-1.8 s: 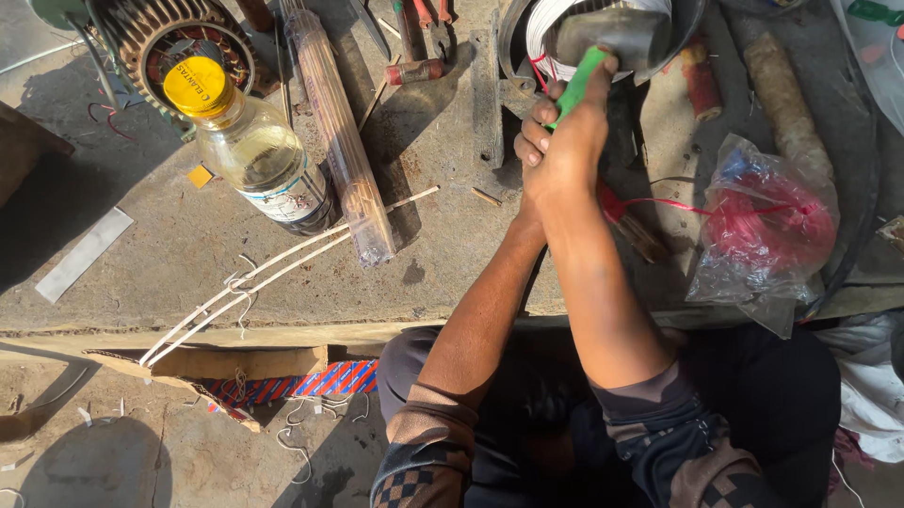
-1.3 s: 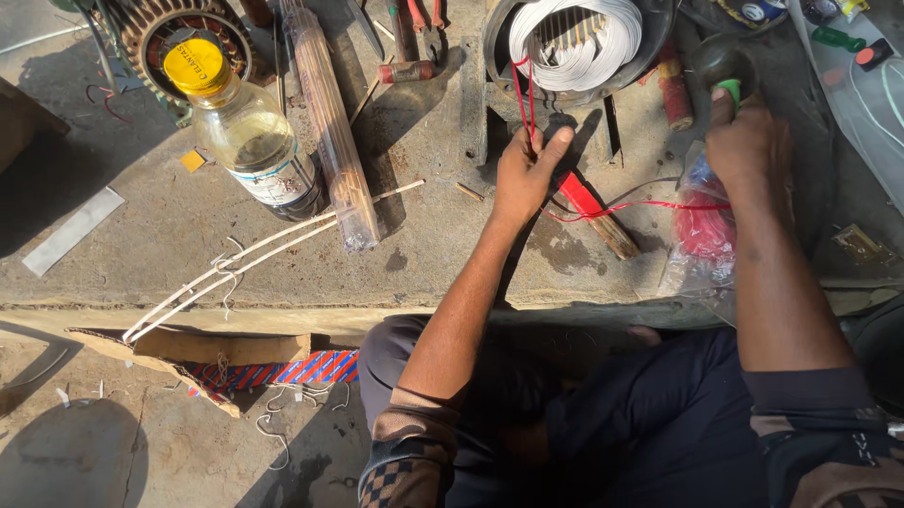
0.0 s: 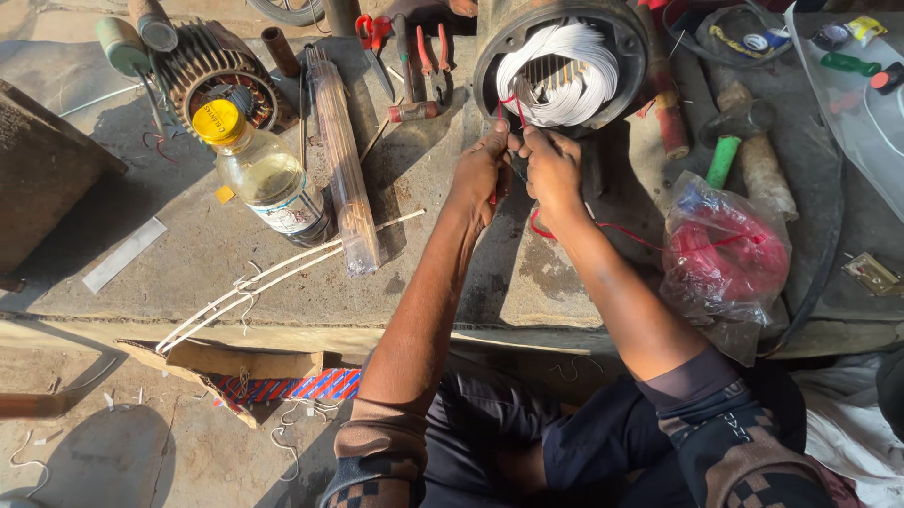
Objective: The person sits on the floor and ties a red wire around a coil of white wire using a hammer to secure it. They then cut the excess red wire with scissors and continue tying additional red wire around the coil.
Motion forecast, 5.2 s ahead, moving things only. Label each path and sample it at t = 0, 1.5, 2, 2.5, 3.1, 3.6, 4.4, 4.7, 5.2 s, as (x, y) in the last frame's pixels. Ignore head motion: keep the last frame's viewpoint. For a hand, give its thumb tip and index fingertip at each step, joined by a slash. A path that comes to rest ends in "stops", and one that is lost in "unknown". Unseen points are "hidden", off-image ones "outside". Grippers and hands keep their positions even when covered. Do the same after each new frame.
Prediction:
red tying ribbon: (514, 141) (521, 146) (520, 149) (550, 154) (550, 131) (558, 130) (511, 137) (513, 151) (508, 132)
left hand: (498, 120)/(513, 145) (507, 117)/(491, 144) (520, 115)/(521, 121) (509, 105)/(517, 120) (506, 111)/(518, 130) (491, 108)/(504, 126) (504, 123)/(513, 140) (507, 122)/(517, 142) (508, 130)/(511, 138)
right hand: (529, 129)/(525, 154) (521, 156)/(514, 141) (516, 157)/(517, 163) (530, 147)/(551, 133) (569, 142)/(568, 142) (578, 145)/(579, 155) (515, 182)/(500, 173) (521, 186)/(513, 175) (514, 117)/(509, 113)

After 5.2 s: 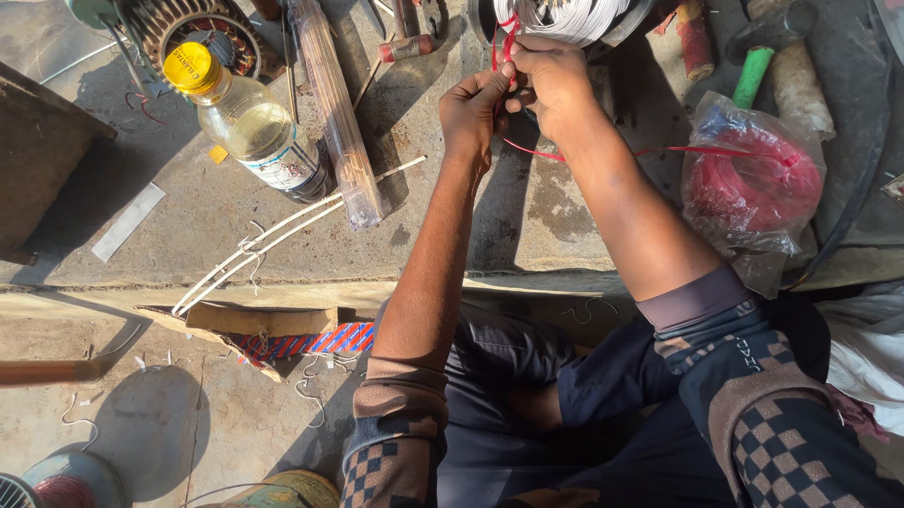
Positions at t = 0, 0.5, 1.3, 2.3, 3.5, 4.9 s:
red tying ribbon: (506, 71) (505, 76) (490, 46) (511, 42) (512, 42) (495, 67)
left hand: (504, 68)/(509, 78) (508, 76)/(509, 77) (487, 70)/(450, 94) (515, 60)/(484, 90) (489, 80)/(488, 90) (504, 115)/(501, 94)
right hand: (512, 54)/(505, 49) (508, 52)/(506, 53) (529, 52)/(555, 35) (554, 23)/(571, 53) (538, 25)/(531, 40) (548, 1)/(559, 21)

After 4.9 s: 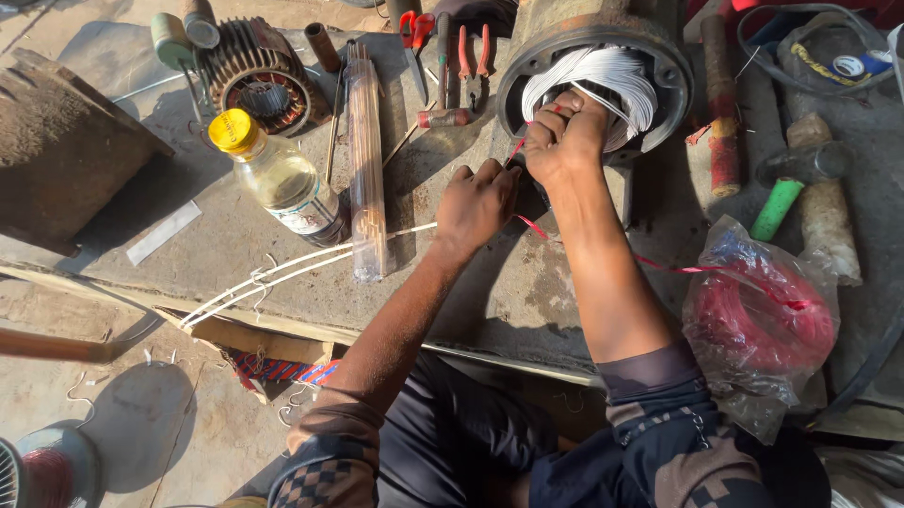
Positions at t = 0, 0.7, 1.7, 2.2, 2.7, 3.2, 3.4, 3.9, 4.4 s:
red tying ribbon: (514, 152) (503, 209) (524, 182) (526, 173) (494, 152) (501, 150) (507, 144) (510, 138) (518, 144)
left hand: (514, 198)/(515, 179) (497, 268)/(482, 261) (516, 141)/(521, 156) (525, 176)/(542, 167) (494, 145)/(504, 142) (484, 137)/(483, 138) (498, 138)/(508, 142) (500, 143)/(508, 155) (507, 129)/(499, 167)
right hand: (576, 98)/(583, 120) (604, 144)/(673, 72) (556, 177)/(560, 169) (522, 183)/(534, 178) (528, 165)/(515, 147) (514, 155)/(507, 144) (518, 152)/(514, 140) (518, 147)/(520, 138) (545, 111)/(552, 128)

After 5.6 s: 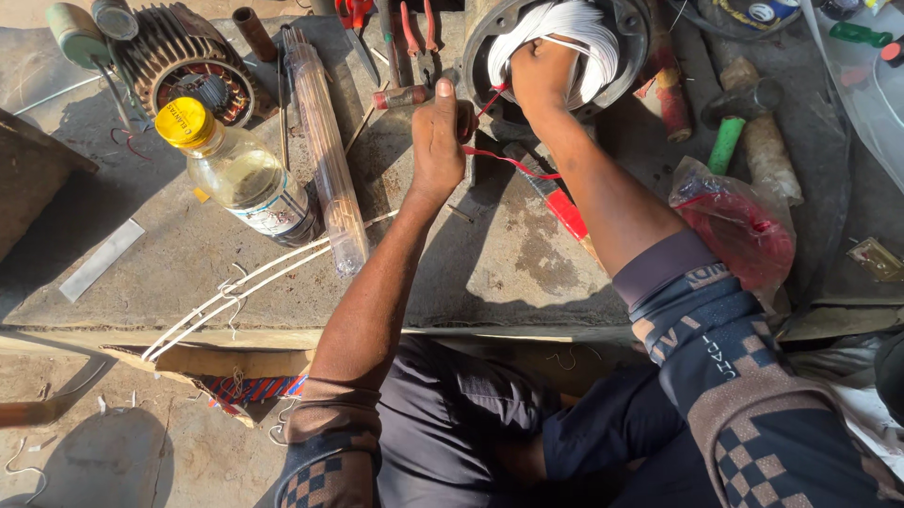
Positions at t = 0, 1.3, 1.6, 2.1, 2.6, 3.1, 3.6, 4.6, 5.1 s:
red tying ribbon: (483, 113) (490, 110) (489, 117) (489, 181) stops
left hand: (441, 83)/(455, 139) (493, 147)/(482, 139) (491, 154)/(479, 145) (490, 283)/(466, 250) (439, 275)/(433, 274) (381, 66)/(356, 78) (371, 77)/(344, 77) (358, 60)/(346, 66) (356, 50)/(351, 69)
right hand: (524, 50)/(529, 57) (509, 61)/(537, 74) (507, 64)/(532, 64) (552, 243)/(558, 202) (598, 404)/(590, 397) (589, 398)/(583, 396) (584, 389)/(580, 387) (583, 393)/(583, 391) (586, 384)/(582, 383)

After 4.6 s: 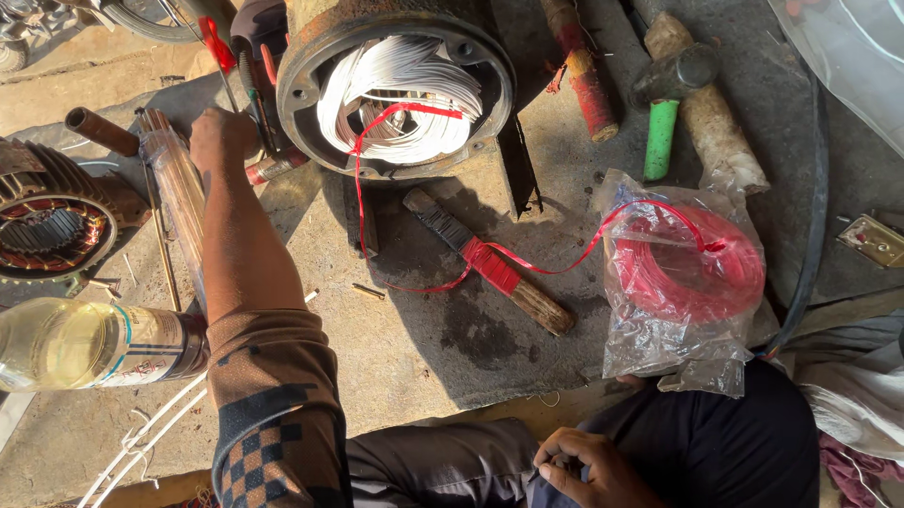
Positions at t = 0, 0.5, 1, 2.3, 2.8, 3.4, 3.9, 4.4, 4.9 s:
red tying ribbon: (364, 254) (364, 254) (364, 254) (386, 199) (391, 227) (441, 254) (446, 278) (463, 301) (464, 305)
red-handled scissors: (223, 68) (203, 106) outside (551, 400) (588, 388) (526, 168) (528, 161) (496, 142) (457, 170)
left hand: (231, 123)/(224, 130) (201, 128)/(206, 148) outside (349, 115)/(331, 146) (362, 148)/(368, 156) (375, 185)/(389, 182) (371, 193)/(385, 182) (380, 189)/(387, 170) (381, 191)/(388, 176)
right hand: (542, 470)/(544, 464) (540, 464)/(539, 458) (473, 499)/(455, 481) (536, 463)/(537, 440) (620, 474)/(614, 434) (554, 211)/(575, 187) (560, 191)/(572, 169) (538, 189)/(543, 149) (497, 200)/(497, 182)

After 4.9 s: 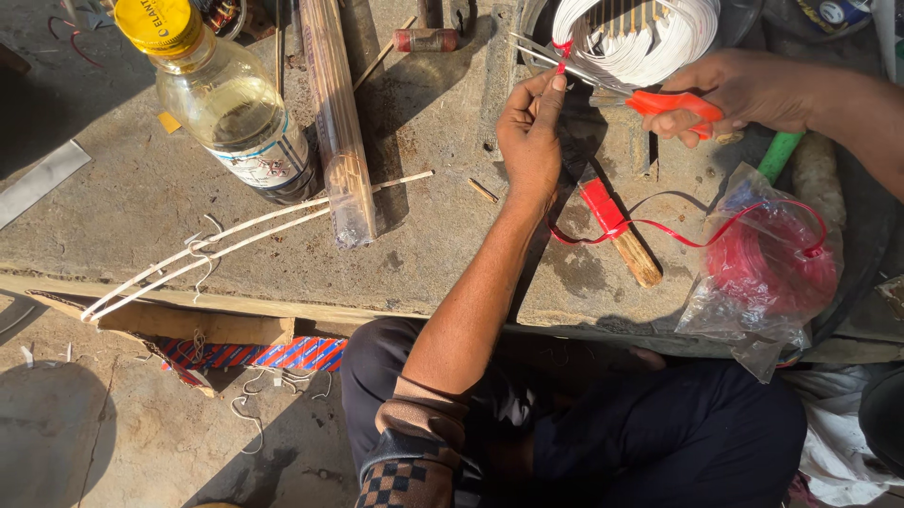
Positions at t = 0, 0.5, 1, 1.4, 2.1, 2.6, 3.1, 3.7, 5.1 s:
red tying ribbon: (557, 230) (567, 235) (565, 231) (573, 233) (567, 221) (633, 272) (787, 293) (677, 287) (652, 234)
red-handled scissors: (627, 95) (619, 95) (614, 102) (618, 103) (827, 202) (897, 246) outside stops
short red ribbon offcut: hidden hidden hidden hidden hidden (606, 127) (721, 225) (568, 195) hidden
left hand: (557, 85)/(562, 75) (565, 84)/(566, 72) (563, 85)/(566, 75) (565, 84)/(566, 76) (495, 75)/(508, 87) (603, 144)/(613, 146) (718, 244)/(724, 239) (566, 202)/(567, 206) (598, 200)/(584, 204)
right hand: (668, 131)/(653, 121) (673, 99)/(636, 134) (665, 119)/(642, 143) (661, 127)/(633, 138) (834, 254)/(824, 223) (896, 271)/outside (697, 312)/(696, 275) (651, 279)/(647, 274) (650, 211)/(637, 204)

